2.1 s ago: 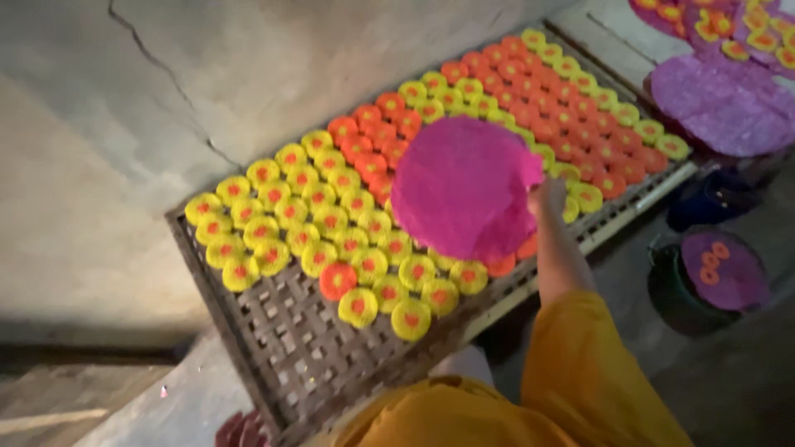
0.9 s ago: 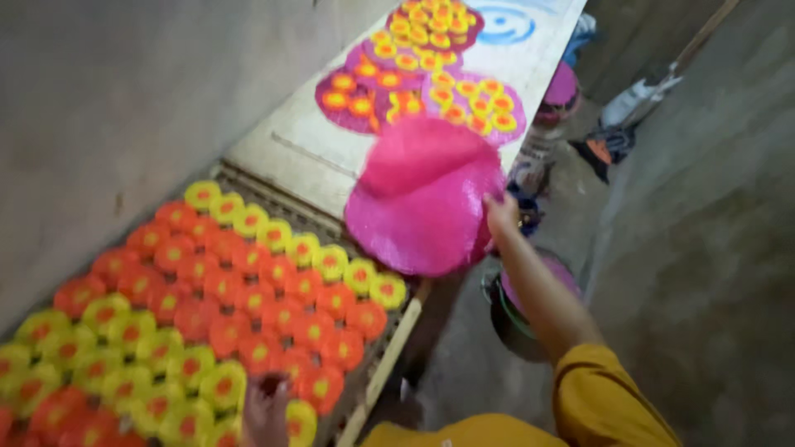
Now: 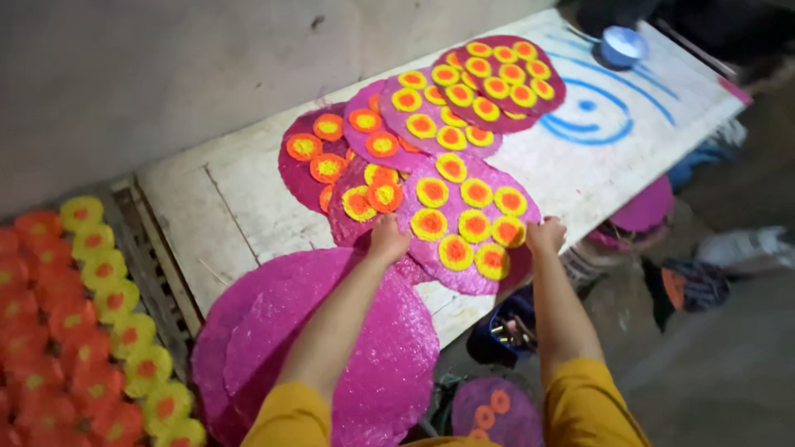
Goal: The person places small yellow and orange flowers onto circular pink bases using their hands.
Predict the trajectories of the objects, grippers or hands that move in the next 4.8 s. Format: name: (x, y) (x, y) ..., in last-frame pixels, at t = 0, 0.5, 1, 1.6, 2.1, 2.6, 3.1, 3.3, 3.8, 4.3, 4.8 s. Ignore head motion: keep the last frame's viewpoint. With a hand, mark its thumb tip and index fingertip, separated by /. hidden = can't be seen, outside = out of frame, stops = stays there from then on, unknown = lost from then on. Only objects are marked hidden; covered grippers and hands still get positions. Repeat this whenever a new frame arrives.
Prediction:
round magenta sheet: (470, 223) (488, 220) (430, 205) (452, 210) (493, 205) outside outside outside outside outside outside
dark pink sheet with flowers: (370, 209) (370, 209) (431, 228) hidden hidden hidden hidden hidden hidden hidden hidden
yellow flower with orange center: (432, 191) (446, 191) (392, 170) (411, 177) (409, 157) outside outside outside outside outside outside
yellow flower with orange center: (429, 225) (444, 223) (389, 197) (415, 197) (410, 213) outside hidden hidden hidden hidden hidden
yellow flower with orange center: (456, 252) (466, 252) (413, 230) (431, 233) (445, 280) outside hidden hidden hidden hidden hidden
yellow flower with orange center: (473, 226) (487, 225) (432, 207) (444, 215) (472, 217) outside outside outside outside outside outside
yellow flower with orange center: (451, 168) (469, 167) (416, 151) (430, 157) (437, 134) (58, 442) outside outside outside outside outside
yellow flower with orange center: (492, 261) (502, 260) (448, 241) (457, 250) (500, 259) outside outside outside outside outside outside
yellow flower with orange center: (477, 192) (493, 189) (441, 173) (451, 178) (475, 157) (130, 437) outside outside outside outside outside
yellow flower with orange center: (508, 231) (521, 222) (470, 209) (476, 213) (523, 193) (232, 434) outside outside outside outside outside
yellow flower with orange center: (511, 200) (528, 186) (477, 176) (485, 175) (529, 129) (184, 378) outside outside outside outside outside
left hand: (408, 230)/(395, 215) (422, 212)/(416, 207) (356, 190)/(350, 189) (393, 186)/(382, 183) (371, 161)/(368, 154) outside outside outside outside outside outside
right hand: (530, 216)/(549, 214) (546, 198)/(547, 199) (496, 189)/(500, 187) (506, 187)/(503, 183) (569, 155)/(571, 138) (247, 350)/(238, 337) outside outside outside outside outside

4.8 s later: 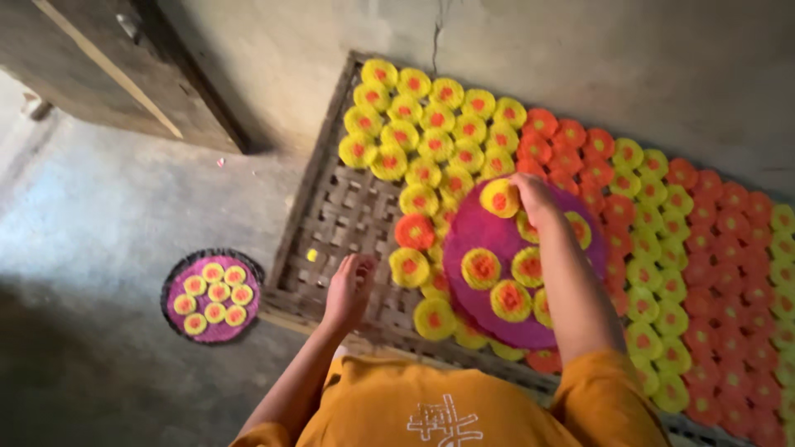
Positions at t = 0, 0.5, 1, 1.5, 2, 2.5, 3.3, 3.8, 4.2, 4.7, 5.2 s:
yellow flower with orange center: (499, 197) (421, 205) (420, 193) stops
yellow flower with orange center: (481, 268) (481, 268) (550, 257) (496, 284) (451, 294) (435, 309) stops
yellow flower with orange center: (511, 300) (511, 300) (511, 300) (511, 300) (511, 300) (612, 273) (639, 327) (656, 355) (595, 296) (402, 237) (406, 228)
yellow flower with orange center: (529, 267) (529, 267) (529, 267) (529, 267) (529, 267) (529, 267) (653, 260) (629, 235) (499, 178) (361, 226) (390, 255)
left hand: (374, 269)/(372, 261) (370, 254)/(371, 245) (437, 275)/(447, 263) (439, 248)/(452, 235) (433, 291)/(441, 276) (515, 282)/(528, 272) (556, 264)/(564, 257) (560, 221)/(557, 221) (464, 175)/(459, 174) (360, 231)/(361, 220) (392, 258)/(395, 243)
right hand: (505, 177)/(498, 182) (420, 202)/(424, 185) (527, 252)/(534, 237) (482, 297)/(488, 287) (458, 315)/(459, 301) (542, 289)/(555, 287) (623, 342)/(620, 336) (655, 370)/(651, 362) (598, 300)/(602, 291) (407, 236)/(412, 222) (415, 230)/(423, 210)

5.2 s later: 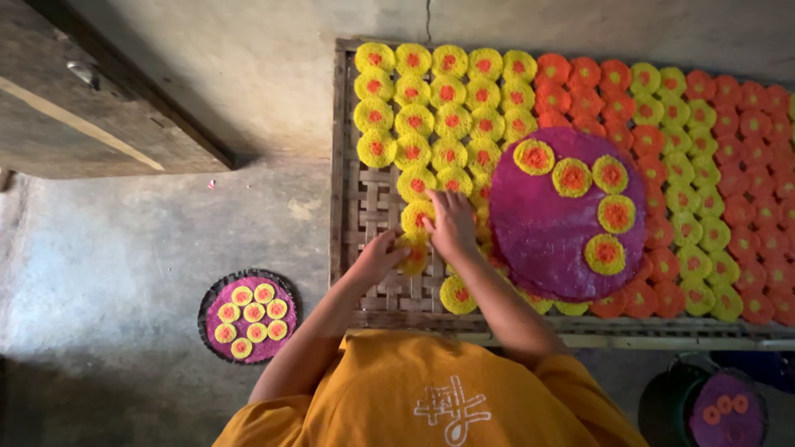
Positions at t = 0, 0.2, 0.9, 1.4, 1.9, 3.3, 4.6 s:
round magenta sheet: (566, 214) (566, 214) (566, 214) (566, 214) (550, 212) (570, 218) (570, 218)
yellow flower with orange center: (534, 156) (534, 156) (534, 156) (541, 159) (481, 130) hidden (418, 299)
yellow flower with orange center: (605, 253) (605, 253) (605, 253) (605, 253) (605, 253) (605, 253) (415, 196)
yellow flower with orange center: (571, 178) (571, 178) (571, 178) (576, 176) (611, 178) (578, 176) (578, 176)
left hand: (408, 250)/(408, 234) (410, 245)/(411, 236) (404, 244)/(411, 233) (534, 173)/(542, 164) (474, 115)/(478, 120) (445, 262)/(448, 251) (403, 205)/(400, 192)
right hand: (426, 218)/(431, 196) (430, 235)/(431, 227) (454, 235)/(461, 221) (564, 188)/(569, 177) (632, 174)/(624, 170) (511, 244)/(519, 228) (427, 196)/(428, 178)

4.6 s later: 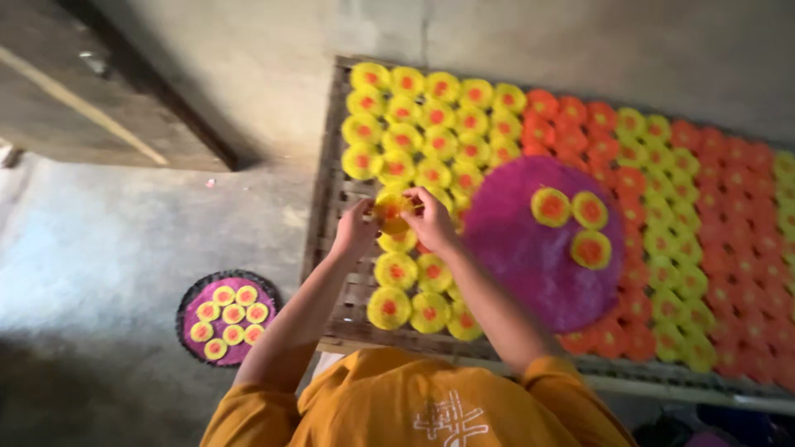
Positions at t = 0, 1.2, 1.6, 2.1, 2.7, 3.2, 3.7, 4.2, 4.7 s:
yellow flower with orange center: (394, 211) (363, 195) stops
yellow flower with orange center: (550, 207) (570, 205) (523, 169) (418, 238) (352, 243) (363, 235) stops
yellow flower with orange center: (590, 250) (602, 246) (585, 245) (592, 260) (592, 260) (592, 260) (618, 243) (503, 253) (353, 276)
left hand: (382, 219)/(381, 205) (560, 225)/(565, 210) (509, 159)/(512, 163) (405, 229)/(412, 229) (338, 248)/(334, 230) (481, 250)/(487, 242) (543, 265)/(553, 254) (470, 259)/(470, 245) (344, 279)/(337, 267)
right hand: (405, 212)/(407, 194) (588, 249)/(597, 244) (600, 242)/(597, 243) (437, 232)/(434, 225) (362, 238)/(364, 218) (551, 241)/(565, 231) (641, 249)/(639, 247) (520, 256)/(518, 238) (364, 272)/(367, 259)

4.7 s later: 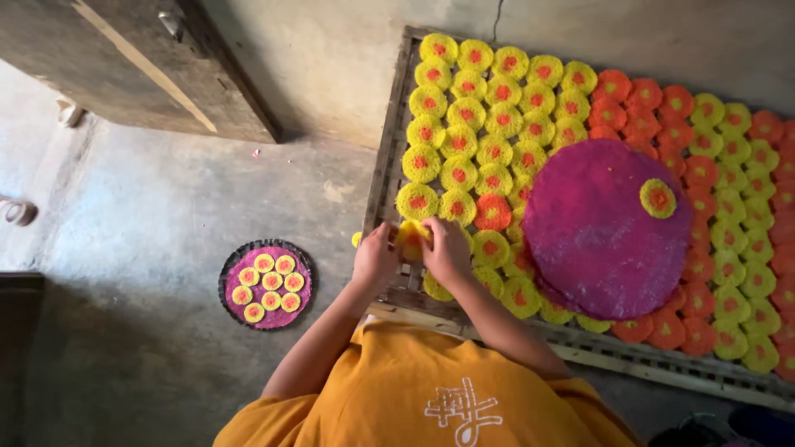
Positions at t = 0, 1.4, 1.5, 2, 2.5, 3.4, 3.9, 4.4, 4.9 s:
round magenta sheet: (606, 228) (606, 228) (606, 228) (606, 228) (606, 228) (617, 221) (772, 239) (784, 308) outside
yellow flower with orange center: (657, 197) (709, 191) (694, 185) (426, 267) (422, 274) stops
left hand: (399, 243)/(393, 231) (574, 260)/(583, 250) (574, 247)/(582, 233) (411, 265)/(409, 252) (409, 271)/(413, 250) (397, 255)/(402, 240) (431, 231)/(436, 216) (432, 224)/(435, 210) (386, 247)/(385, 231)
right hand: (420, 238)/(425, 224) (723, 185)/(721, 184) (705, 187)/(708, 180) (433, 263)/(432, 249) (425, 273)/(423, 255) (550, 244)/(569, 236) outside outside (671, 273)/(702, 271)

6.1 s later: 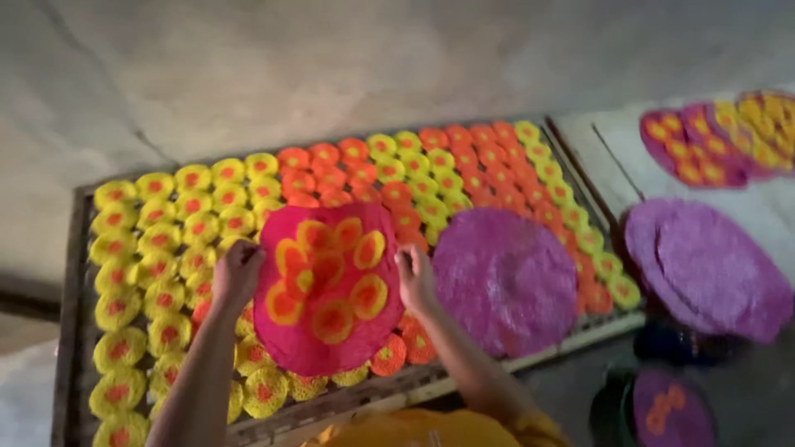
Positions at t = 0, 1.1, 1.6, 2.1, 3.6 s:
shiny round pink sheet: (718, 267) (718, 267) (718, 267) (718, 267) (726, 252)
round magenta sheet: (503, 281) (503, 281) (493, 269) (523, 242) (651, 260)
dark pink sheet with flowers: (327, 286) (703, 135) stops
left hand: (263, 252)/(258, 249) (552, 129)/(542, 131) (414, 292)/(402, 287) (398, 299)/(389, 293) (398, 297)/(388, 290)
right hand: (399, 256)/(401, 258) (728, 160)/(734, 155) (529, 235)/(534, 230) (574, 205)/(573, 204) (679, 260)/(686, 257)

